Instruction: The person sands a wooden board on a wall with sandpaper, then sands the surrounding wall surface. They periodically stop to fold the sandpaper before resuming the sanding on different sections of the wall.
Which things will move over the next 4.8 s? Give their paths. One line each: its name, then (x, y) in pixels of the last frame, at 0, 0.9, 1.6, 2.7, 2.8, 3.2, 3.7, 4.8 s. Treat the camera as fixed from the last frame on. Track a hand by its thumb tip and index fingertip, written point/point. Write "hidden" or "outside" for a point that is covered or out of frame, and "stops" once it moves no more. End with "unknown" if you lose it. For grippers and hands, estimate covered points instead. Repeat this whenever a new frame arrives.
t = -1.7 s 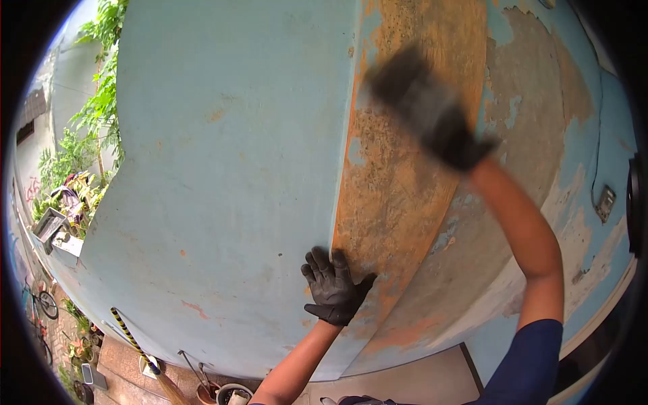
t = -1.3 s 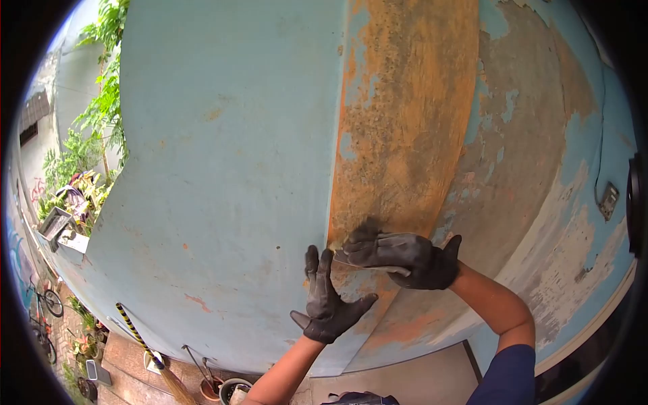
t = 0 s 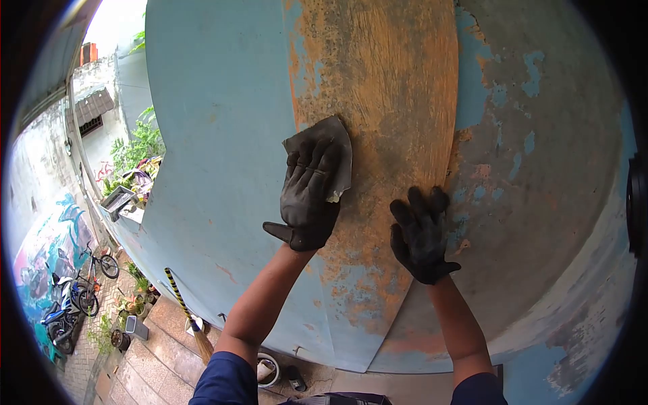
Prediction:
dark sandpaper sheet: (322, 157) (406, 267) (348, 214) (353, 117) (353, 174) (343, 52) hidden (354, 142)
left hand: (330, 178)/(335, 146) (377, 282)/(363, 236) (353, 237)/(352, 215) (360, 126)/(364, 90) (358, 179)/(361, 144) (354, 92)/(352, 55) unknown
right hand: (398, 225)/(396, 202) (427, 266)/(420, 266) (435, 254)/(435, 237) (390, 245)/(409, 213) stops

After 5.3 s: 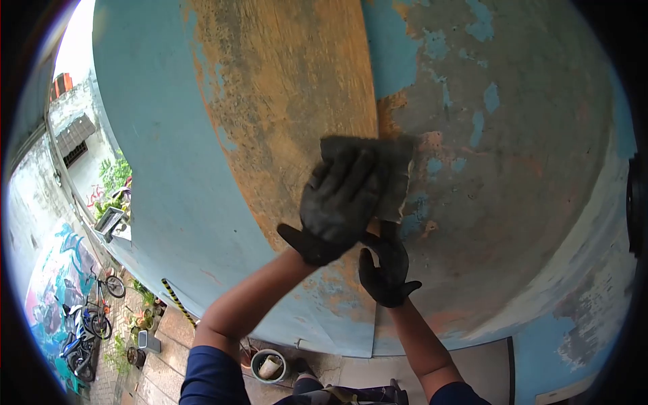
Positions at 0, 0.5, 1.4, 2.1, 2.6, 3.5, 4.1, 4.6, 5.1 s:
dark sandpaper sheet: (373, 174) (338, 164) (277, 71) (290, 181) (290, 201) (332, 232) outside (252, 164) (231, 88)
left hand: (370, 183)/(378, 148) (337, 163)/(341, 125) (282, 77)/(272, 38) (302, 188)/(297, 151) (302, 207)/(299, 176) (313, 275)/(290, 228) (315, 247)/(287, 215) (311, 252)/(291, 219) (310, 252)/(292, 221)
right hand: (366, 249)/(362, 237) (367, 251)/(362, 239) (366, 250)/(362, 240) (364, 255)/(360, 245) (360, 254)/(358, 244) (349, 241)/(370, 223) (258, 72)/(242, 60) (265, 122)/(262, 108) (250, 98)/(238, 95)

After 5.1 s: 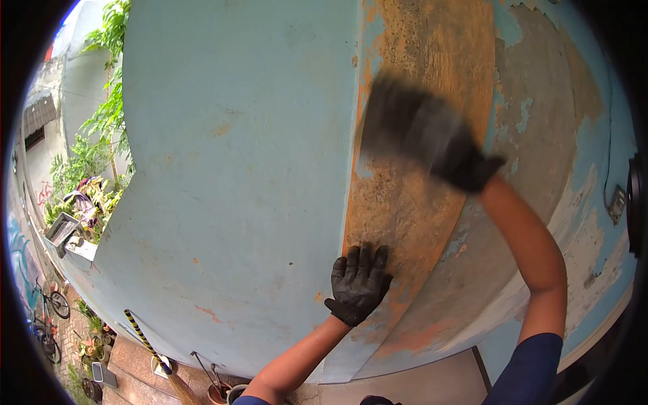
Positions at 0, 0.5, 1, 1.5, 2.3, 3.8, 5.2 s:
dark sandpaper sheet: (393, 117) (401, 73) (430, 36) outside (418, 9) (466, 77) (394, 273)
left hand: (390, 276)/(382, 248) (389, 275)/(382, 249) (390, 278)/(382, 251) (390, 279)/(382, 252) (390, 279)/(383, 251) (388, 283)/(380, 254) (385, 297)/(387, 289)
right hand: (416, 137)/(406, 129) (418, 115)/(405, 96) (435, 81)/(422, 62) (435, 44)/(427, 23) (421, 60)/(409, 41) (450, 139)/(443, 115) (453, 273)/(450, 257)

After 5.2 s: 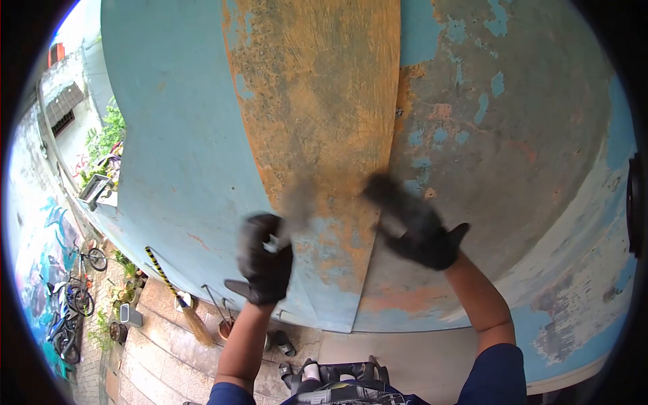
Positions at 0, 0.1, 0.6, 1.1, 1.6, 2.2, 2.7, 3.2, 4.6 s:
dark sandpaper sheet: (298, 206) (243, 170) (256, 112) (326, 177) (291, 123) (306, 71) (276, 68) (250, 101) (361, 218)
left hand: (285, 231)/(281, 221) (249, 196)/(242, 175) (284, 146)/(267, 112) (313, 174)/(307, 144) (306, 159)/(301, 129) (337, 114)/(317, 75) (313, 109)/(289, 71) (288, 125)/(247, 97) (358, 221)/(364, 196)
right hand: (383, 222)/(369, 198) (417, 184)/(412, 157) (420, 179)/(416, 157) (422, 180)/(417, 161) (422, 182)/(417, 167) (424, 182)/(417, 170) (422, 184)/(417, 172) stops

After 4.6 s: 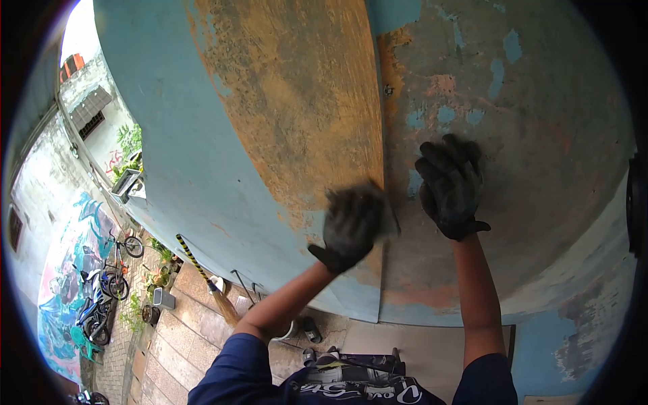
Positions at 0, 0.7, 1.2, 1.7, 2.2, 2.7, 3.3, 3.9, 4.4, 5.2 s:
dark sandpaper sheet: (364, 211) (360, 286) (409, 86) (322, 87) (319, 196) (317, 241) (316, 146) (258, 233) (303, 230) (286, 187)
left hand: (363, 213)/(366, 187) (357, 301)/(357, 279) (319, 316)/(306, 292) (296, 308)/(292, 296) (305, 308)/(302, 295) (306, 311)/(303, 297) (285, 298)/(277, 283) (267, 241)/(265, 222) (306, 222)/(302, 203) (296, 195)/(278, 168)
right hand: (429, 174)/(423, 163) (380, 284)/(378, 267) (366, 191)/(381, 166) (328, 164)/(325, 152) (335, 207)/(339, 198) (322, 240)/(324, 235) (315, 202)/(316, 198) (302, 287)/(294, 252) (341, 231)/(385, 192) (348, 231)/(391, 194)

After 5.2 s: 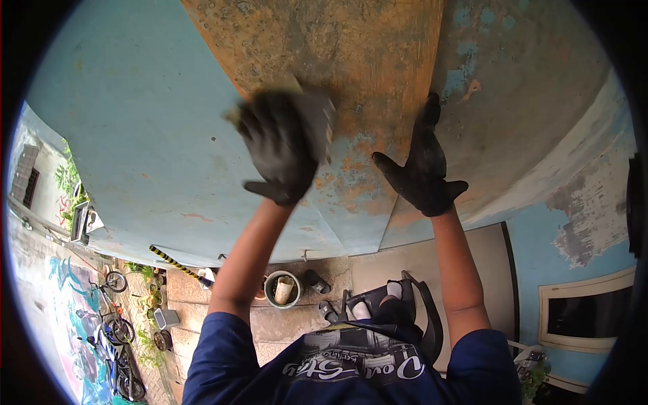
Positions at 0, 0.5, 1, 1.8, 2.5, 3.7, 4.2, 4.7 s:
dark sandpaper sheet: (289, 122) (326, 168) (300, 131) (309, 134) (328, 152) (379, 148) (398, 191) (406, 169)
left hand: (300, 130)/(275, 97) (322, 158)/(318, 137) (313, 143)/(301, 115) (324, 149)/(309, 119) (330, 151)/(329, 126) (334, 98)/(333, 48) (341, 97)/(344, 50) (340, 102)/(343, 57)
right hand: (380, 156)/(430, 100) (379, 157)/(431, 100) (380, 155)/(431, 100) (388, 157)/(432, 101) (390, 154)/(431, 100) (385, 162)/(392, 145) (376, 189)/(388, 176) (376, 185)/(386, 174)

